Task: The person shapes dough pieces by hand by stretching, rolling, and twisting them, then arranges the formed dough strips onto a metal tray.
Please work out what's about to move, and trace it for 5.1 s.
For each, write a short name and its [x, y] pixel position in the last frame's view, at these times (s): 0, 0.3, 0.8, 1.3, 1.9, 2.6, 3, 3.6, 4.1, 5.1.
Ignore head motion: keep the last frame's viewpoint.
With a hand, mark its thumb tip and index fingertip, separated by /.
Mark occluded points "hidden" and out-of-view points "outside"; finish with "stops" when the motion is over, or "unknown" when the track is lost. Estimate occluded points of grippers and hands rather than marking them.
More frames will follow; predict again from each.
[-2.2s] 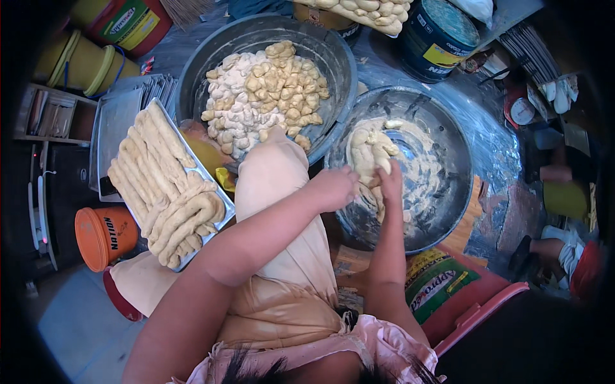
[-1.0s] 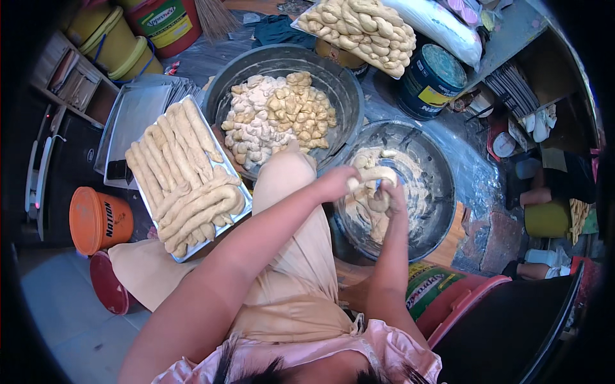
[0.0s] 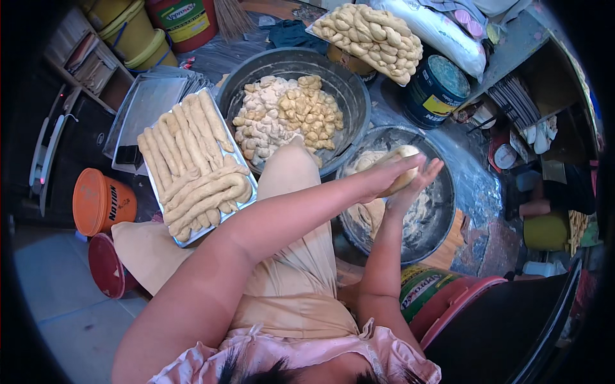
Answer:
long dough strip: [402, 167] [432, 132] [324, 111] [205, 127] [263, 133] [210, 136] [165, 169] [160, 163] [185, 166] [190, 163]
left hand: [417, 153]/[422, 162] [441, 72]/[456, 99] [313, 105]/[302, 69] [220, 120]/[215, 113] [210, 172]/[208, 158] [194, 161]/[193, 148] [161, 184]/[163, 168] [164, 173]/[163, 163] [162, 187]/[166, 178] [191, 172]/[186, 157]
right hand: [422, 173]/[435, 160] [356, 181]/[361, 182] [389, 155]/[379, 128] [220, 149]/[229, 122] [302, 122]/[296, 106] [221, 116]/[223, 104] [155, 192]/[156, 184] [172, 148]/[171, 130] [229, 146]/[226, 132] [215, 155]/[205, 141]

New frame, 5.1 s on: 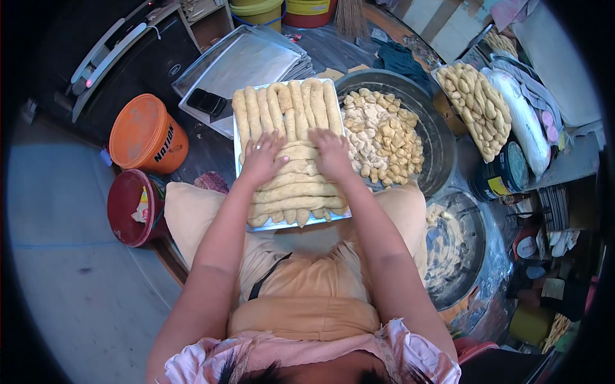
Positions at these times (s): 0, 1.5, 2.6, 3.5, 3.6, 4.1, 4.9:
long dough strip: [298, 151] [286, 144] stops
long dough strip: hidden [404, 249] [431, 239] [429, 231] [435, 233] [430, 234] [429, 222]
left hand: [285, 157]/[283, 139] [436, 225]/[429, 214] [433, 228]/[432, 223] [433, 223]/[438, 212] [433, 234]/[439, 221] [442, 192]/[439, 190] [448, 189]/[446, 188]
right hand: [318, 152]/[314, 133] [406, 270]/[416, 277] [437, 246]/[438, 234] [427, 237]/[427, 223] [430, 239]/[432, 226] [440, 266]/[439, 261] [411, 232]/[424, 230]

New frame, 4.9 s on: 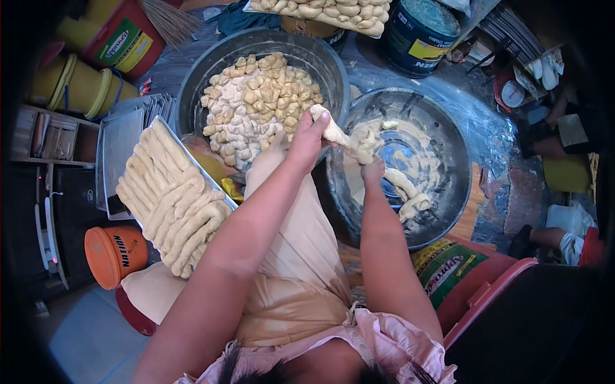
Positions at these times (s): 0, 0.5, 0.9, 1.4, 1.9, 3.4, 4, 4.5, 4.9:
long dough strip: [361, 148] [399, 126] [381, 159] [365, 162] [359, 159] [334, 106] [324, 59] [101, 206] [131, 227]
left hand: [327, 112]/[329, 110] [333, 111]/[335, 107] [350, 131]/[349, 129] [348, 155]/[342, 149] [340, 147]/[336, 140] [301, 3]/[324, 20] outside/[313, 20] [68, 214]/[73, 194] [109, 232]/[116, 230]
right hand: [365, 162]/[378, 151] [443, 114]/[434, 106] [393, 163]/[389, 165] [348, 170]/[356, 171] [375, 149]/[371, 142] [402, 116]/[393, 114] [338, 135]/[344, 118] [202, 139]/[194, 128] [192, 161]/[186, 158]

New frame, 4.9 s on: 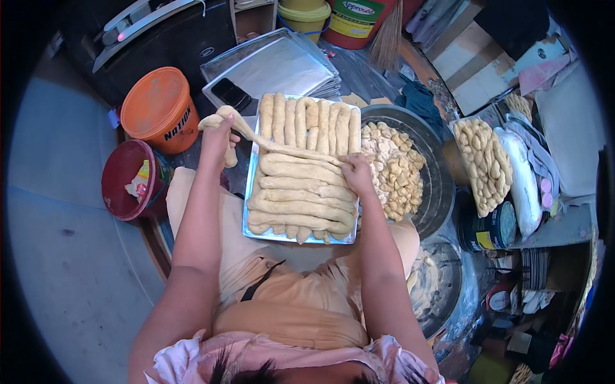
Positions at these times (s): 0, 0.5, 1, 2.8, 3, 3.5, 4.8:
long dough strip: [267, 144] [267, 143] [317, 141] [302, 138] stops
long dough strip: [404, 289] [404, 289] [404, 289] [404, 289] [403, 286] [401, 277] [402, 277]
left hand: [232, 113]/[234, 119] [269, 100]/[257, 103] [286, 139]/[279, 118] [338, 143]/[339, 127] [392, 164]/[396, 142] [414, 269]/[412, 261] [409, 266]/[407, 259]
right hand: [345, 165]/[342, 157] [300, 154]/[303, 139] [381, 125]/[373, 121] [378, 164]/[390, 147] [425, 192]/[437, 183] [410, 262]/[412, 260] [388, 291]/[387, 289]

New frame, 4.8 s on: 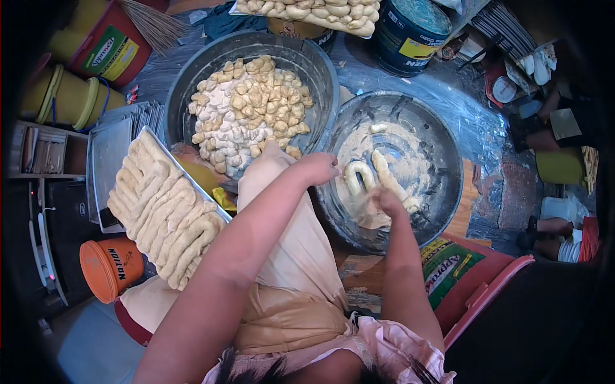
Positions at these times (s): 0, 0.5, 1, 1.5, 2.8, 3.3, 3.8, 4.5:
long dough strip: [357, 177] [362, 175] [355, 177] [356, 169] [401, 163] [391, 179] [370, 173] [336, 74]
left hand: [338, 171]/[331, 163] [343, 170]/[336, 161] [337, 170]/[330, 163] [337, 171]/[330, 162] [384, 188]/[386, 161] [380, 196]/[377, 171] [361, 134]/[375, 137] [341, 52]/[327, 38]
right hand: [371, 191]/[369, 189] [347, 193]/[354, 191] [362, 186]/[355, 174] [341, 203]/[347, 201] [419, 162]/[420, 140] [390, 183]/[394, 154] [365, 165]/[377, 143] [335, 182]/[337, 165]

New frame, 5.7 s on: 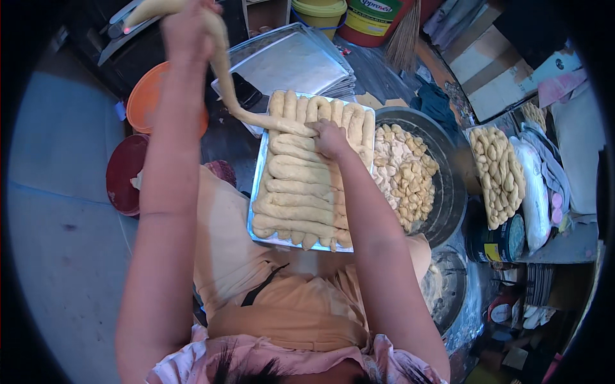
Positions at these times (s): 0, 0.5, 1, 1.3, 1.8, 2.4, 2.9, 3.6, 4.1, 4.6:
long dough strip: [229, 96] [345, 129] [333, 129] [331, 128] [346, 125] stops
short dough strip: hidden hidden hidden hidden hidden [425, 301] [434, 303] [435, 275] [435, 286] [434, 298]
left hand: outside [357, 100]/[349, 95] [289, 135]/[293, 112] [295, 135]/[296, 111] [332, 149]/[334, 122] [434, 291]/[445, 273] [430, 288]/[436, 273] [427, 288]/[430, 273] [429, 287]/[431, 272] [426, 284]/[423, 272]
right hand: [321, 136]/[311, 123] [369, 130]/[374, 115] [375, 138]/[382, 119] [370, 132]/[367, 120] [402, 166]/[413, 146] [395, 302]/[393, 303] [377, 266]/[382, 268] [409, 273]/[415, 269] [414, 268]/[426, 266] [402, 272]/[399, 265]

